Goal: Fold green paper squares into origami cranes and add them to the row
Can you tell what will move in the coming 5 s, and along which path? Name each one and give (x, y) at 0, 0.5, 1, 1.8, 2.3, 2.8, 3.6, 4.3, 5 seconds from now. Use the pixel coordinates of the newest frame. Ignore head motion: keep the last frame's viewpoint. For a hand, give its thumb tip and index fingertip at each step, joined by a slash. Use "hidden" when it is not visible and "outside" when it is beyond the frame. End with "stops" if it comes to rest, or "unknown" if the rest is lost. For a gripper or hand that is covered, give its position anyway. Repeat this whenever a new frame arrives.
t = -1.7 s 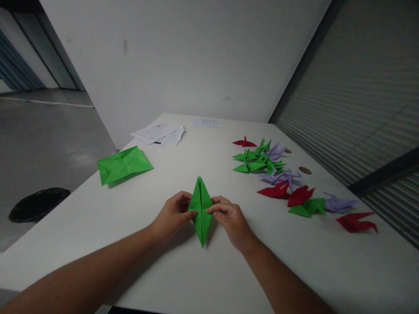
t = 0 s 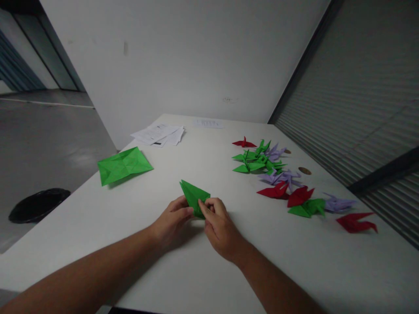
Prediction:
partly folded green paper crane: (196, 198) (203, 210) (203, 208) (201, 208) (199, 209) (201, 209) (206, 210) stops
left hand: (197, 211)/(202, 201) (198, 210)/(193, 196) (193, 207)/(196, 207) (197, 209)/(191, 195) (196, 206)/(190, 197) (198, 209)/(192, 201) (204, 225)/(199, 208) (201, 216)/(201, 203) (201, 214)/(198, 206)
right hand: (206, 222)/(193, 199) (209, 209)/(211, 198) (209, 210)/(207, 210) (206, 212)/(215, 201) (211, 208)/(212, 205) (206, 214)/(208, 207) (206, 213)/(210, 205) (204, 214)/(213, 200) (204, 215)/(213, 196)

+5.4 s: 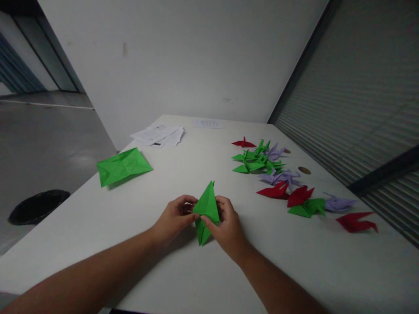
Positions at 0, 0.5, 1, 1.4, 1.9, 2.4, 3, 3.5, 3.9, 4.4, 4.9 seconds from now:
partly folded green paper crane: (206, 211) (202, 212) (203, 211) (204, 212) (204, 213) (204, 213) (202, 214) (198, 216) (195, 212) stops
left hand: (202, 217)/(199, 205) (202, 216)/(203, 205) (200, 216)/(203, 208) (201, 217)/(203, 208) (202, 217)/(205, 208) (201, 215)/(199, 207) (200, 213)/(194, 200) (202, 217)/(195, 202) (199, 213)/(192, 200) stops
right hand: (204, 218)/(211, 200) (206, 217)/(203, 214) (207, 213)/(211, 212) (204, 213)/(208, 203) (204, 214)/(203, 215) (203, 214)/(206, 213) (204, 210)/(214, 206) (201, 214)/(210, 208) (206, 209)/(208, 209) (204, 213)/(209, 211) (205, 212)/(204, 212)

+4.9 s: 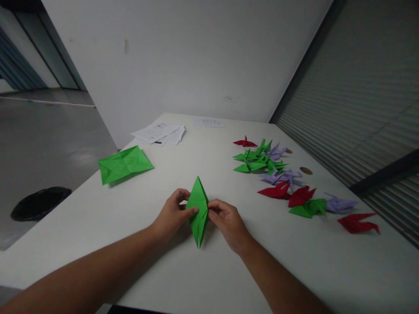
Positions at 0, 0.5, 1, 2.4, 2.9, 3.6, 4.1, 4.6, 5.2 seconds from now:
partly folded green paper crane: (198, 210) (200, 210) (202, 209) (203, 211) (198, 222) (204, 218) (199, 215) stops
left hand: (200, 209)/(191, 198) (202, 213)/(201, 204) (203, 215)/(201, 195) (205, 207)/(199, 207) (204, 204)/(199, 211) (206, 210)/(202, 204) (206, 212)/(200, 202) (204, 210)/(199, 202) (203, 209)/(197, 204)
right hand: (207, 210)/(205, 210) (206, 216)/(208, 208) (205, 213)/(209, 203) (202, 217)/(203, 212) (201, 226)/(199, 217) (208, 211)/(210, 214) (211, 207)/(208, 212) (207, 211)/(213, 210) (207, 213)/(213, 215)

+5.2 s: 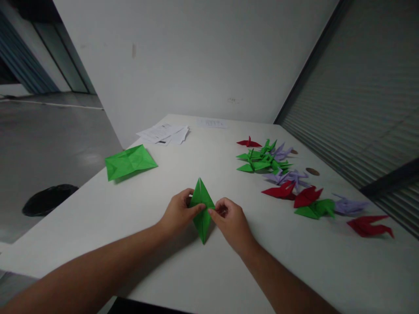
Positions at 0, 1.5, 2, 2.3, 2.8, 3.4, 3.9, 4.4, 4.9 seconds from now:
partly folded green paper crane: (202, 209) (212, 211) (210, 209) (210, 210) (208, 211) (203, 211) stops
left hand: (205, 206)/(200, 201) (212, 214)/(214, 199) (208, 210)/(202, 203) (208, 212)/(205, 200) (208, 213)/(203, 203) (207, 210)/(200, 199) (204, 206)/(198, 195) (204, 208)/(198, 198) (205, 205)/(199, 199)
right hand: (210, 209)/(216, 212) (211, 209)/(220, 193) (215, 202)/(220, 201) (215, 202)/(220, 202) (213, 204)/(218, 204) (208, 208)/(213, 200) (212, 209)/(213, 203) (213, 209)/(211, 206) (213, 207)/(210, 210)

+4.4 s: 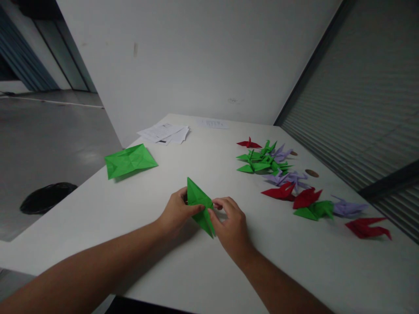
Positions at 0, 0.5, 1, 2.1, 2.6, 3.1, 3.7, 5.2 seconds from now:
partly folded green paper crane: (200, 206) (202, 209) (198, 202) (198, 214) (210, 203) (205, 211) (202, 216) (208, 219)
left hand: (205, 208)/(199, 197) (205, 205)/(200, 199) (202, 196)/(199, 194) (201, 196)/(191, 193) (198, 205)/(198, 189) (198, 219)/(202, 216) (195, 226)/(198, 224) (206, 216)/(207, 211)
right hand: (214, 209)/(211, 206) (213, 207)/(211, 210) (209, 213)/(199, 203) (201, 218)/(208, 222) (211, 207)/(214, 211) (208, 215)/(215, 218) (206, 218)/(213, 222) (201, 226)/(202, 228)

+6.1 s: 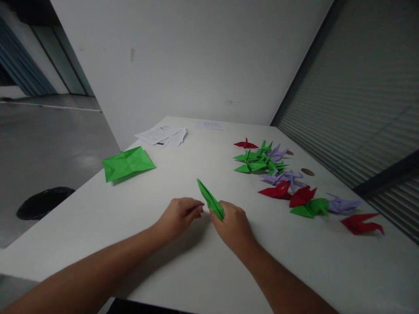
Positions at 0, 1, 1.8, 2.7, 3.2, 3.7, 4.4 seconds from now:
partly folded green paper crane: (211, 201) (197, 194) (199, 207) (202, 212) (203, 217) (204, 214) (208, 208)
left hand: (203, 207)/(205, 210) (200, 197)/(200, 195) (203, 211)/(198, 202) (207, 214)/(205, 205) (210, 227)/(208, 212) (208, 231)/(206, 214) (202, 206)/(201, 202)
right hand: (214, 210)/(216, 216) (193, 226)/(194, 203) (205, 210)/(211, 214) (205, 207)/(210, 211) (208, 202)/(213, 212) stops

